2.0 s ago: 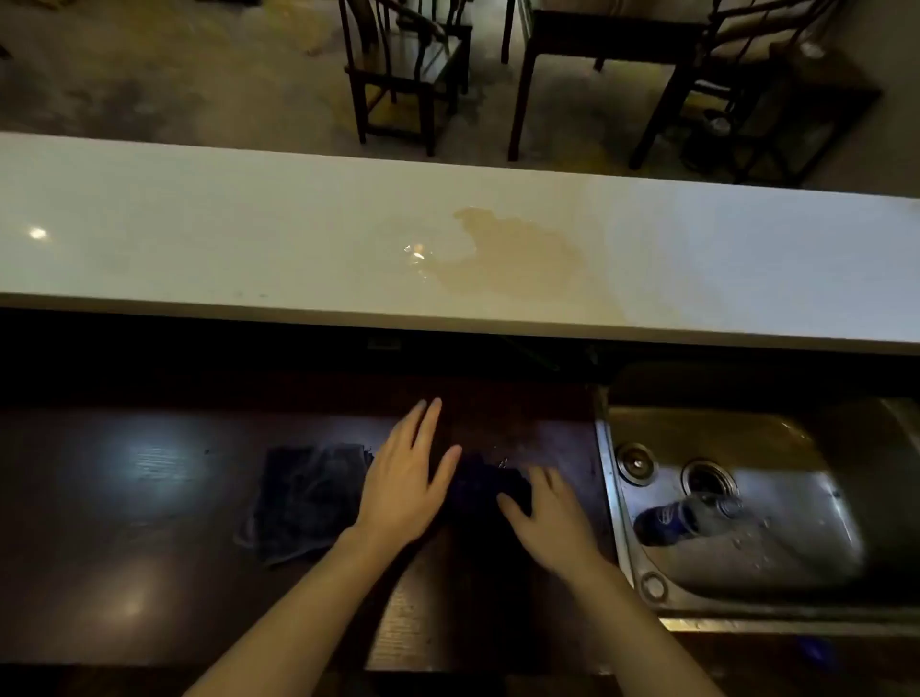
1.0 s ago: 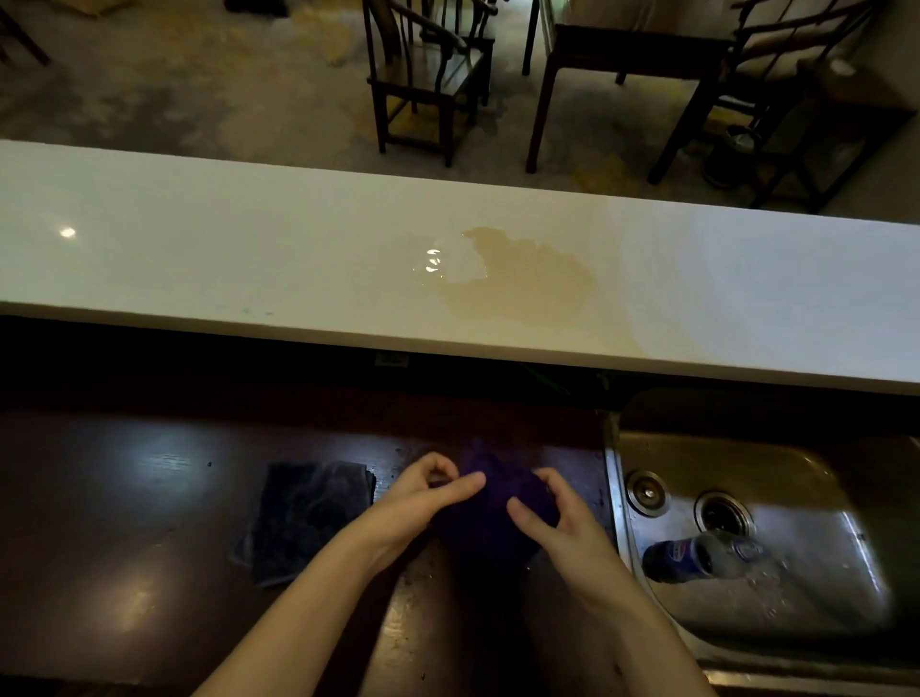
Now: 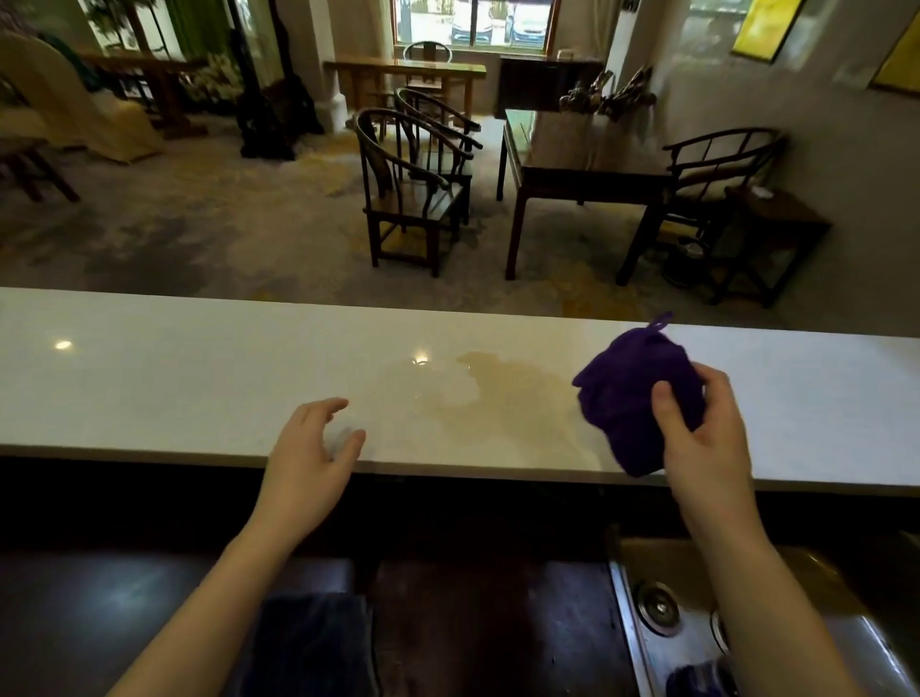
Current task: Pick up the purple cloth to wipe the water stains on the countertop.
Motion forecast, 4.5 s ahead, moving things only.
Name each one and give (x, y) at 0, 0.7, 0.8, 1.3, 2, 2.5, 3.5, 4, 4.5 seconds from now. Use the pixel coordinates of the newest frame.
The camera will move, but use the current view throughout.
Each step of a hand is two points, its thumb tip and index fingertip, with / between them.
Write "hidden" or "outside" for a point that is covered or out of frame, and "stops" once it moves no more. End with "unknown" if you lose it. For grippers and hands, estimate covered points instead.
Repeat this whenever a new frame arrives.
purple cloth: (637, 395) (521, 410) (484, 411) (370, 416) (531, 406) (563, 364) (363, 394) (434, 423) (586, 378)
left hand: (359, 434)/(346, 402) (339, 452)/(320, 428) (338, 452)/(319, 428) (333, 454)/(319, 422) (335, 453)/(319, 428) (335, 453)/(318, 425) (332, 452)/(310, 423) (334, 457)/(311, 430) (335, 456)/(313, 430)
right hand: (656, 381)/(668, 360) (495, 441)/(515, 424) (459, 440)/(479, 422) (346, 455)/(350, 425) (519, 436)/(523, 419) (542, 373)/(552, 356) (354, 430)/(348, 408) (439, 460)/(428, 438) (561, 390)/(570, 376)

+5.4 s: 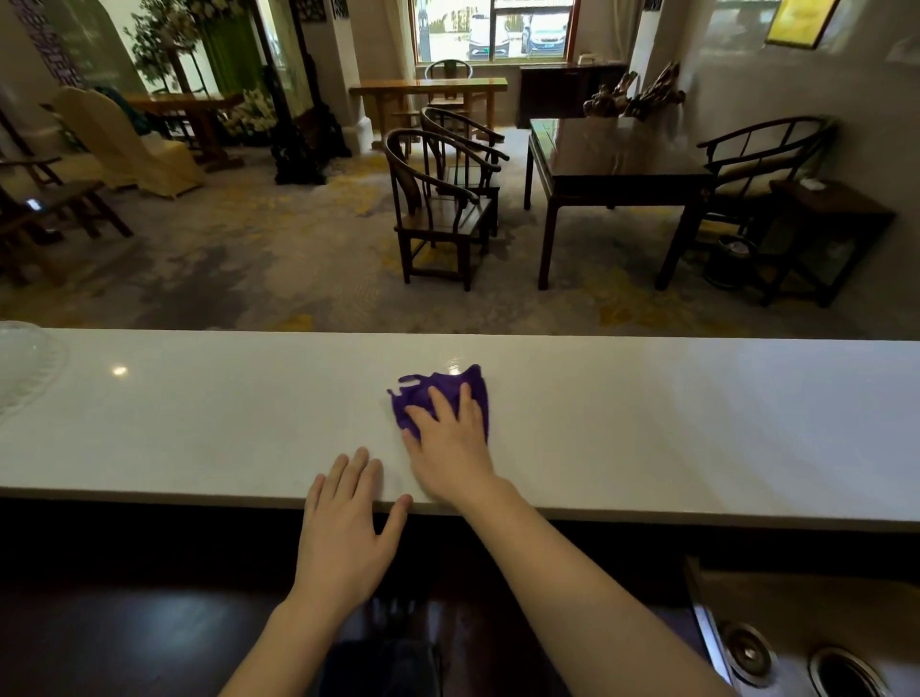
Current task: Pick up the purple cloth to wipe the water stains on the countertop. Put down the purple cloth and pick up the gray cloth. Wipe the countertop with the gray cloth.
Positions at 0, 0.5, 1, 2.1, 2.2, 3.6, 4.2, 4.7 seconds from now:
purple cloth: (441, 404) (483, 436) (565, 432) (577, 684) outside (569, 688) stops
gray cloth: (381, 671) (381, 671) (381, 671) (381, 671) (381, 671) outside (398, 663) (499, 546)
left hand: (404, 497)/(376, 463) (404, 498)/(374, 461) (403, 498)/(379, 465) (536, 637)/(536, 611) (535, 656)/(536, 635) outside (363, 636)/(355, 634) (469, 503)/(459, 484)
right hand: (407, 425)/(410, 404) (471, 477)/(468, 447) (573, 447)/(563, 424) (621, 688)/(618, 661) outside/(609, 689) outside/(419, 653) (408, 659)/(416, 629) (529, 528)/(503, 508)

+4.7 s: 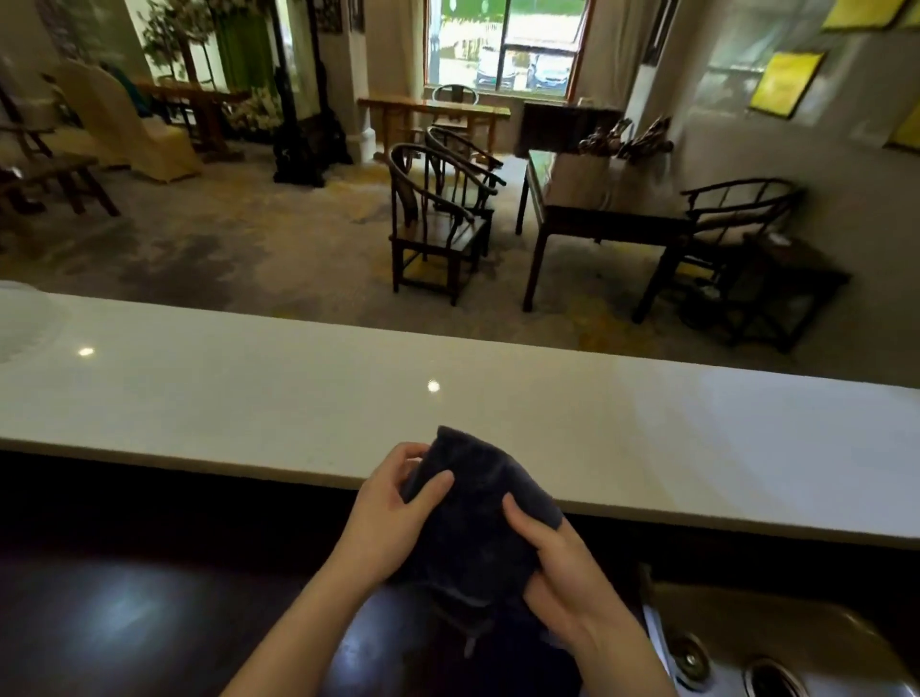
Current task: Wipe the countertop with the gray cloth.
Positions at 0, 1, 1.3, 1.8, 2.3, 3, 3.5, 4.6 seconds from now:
gray cloth: (474, 520) (614, 458) (505, 444) (425, 437) (568, 435) (605, 409) (476, 376) (526, 437)
left hand: (452, 475)/(444, 459) (370, 464)/(351, 450) stops
right hand: (503, 502)/(481, 484) (567, 473)/(576, 431) (463, 473)/(469, 423) (413, 489)/(393, 434) (553, 473)/(544, 425) (568, 412)/(578, 393) (441, 382)/(449, 361) (516, 480)/(502, 434)

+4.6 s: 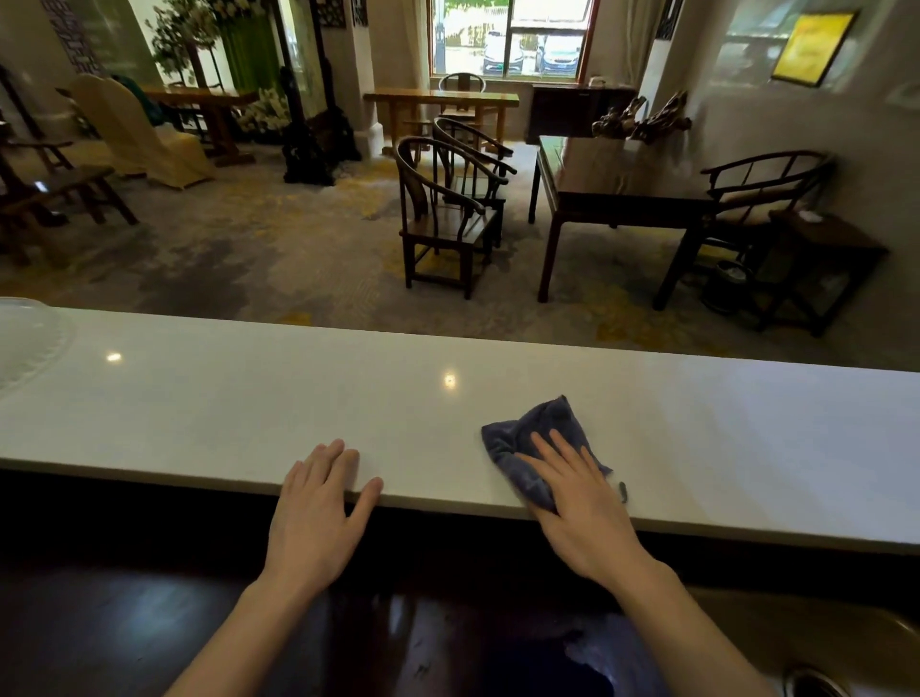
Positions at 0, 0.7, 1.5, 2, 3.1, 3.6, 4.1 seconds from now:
gray cloth: (542, 451) (606, 398) (404, 424) (542, 449) (464, 560) (390, 681) outside
left hand: (373, 484)/(355, 463) (374, 482)/(355, 458) (375, 481)/(352, 449) (375, 483)/(352, 457) (427, 497)/(435, 500) (361, 635)/(362, 627) (348, 692)/(338, 658)
right hand: (533, 493)/(516, 443) (563, 396)/(574, 382) (382, 469)/(371, 423) (525, 489)/(516, 436) (490, 513)/(481, 494) (423, 669)/(432, 621) outside/(427, 649)

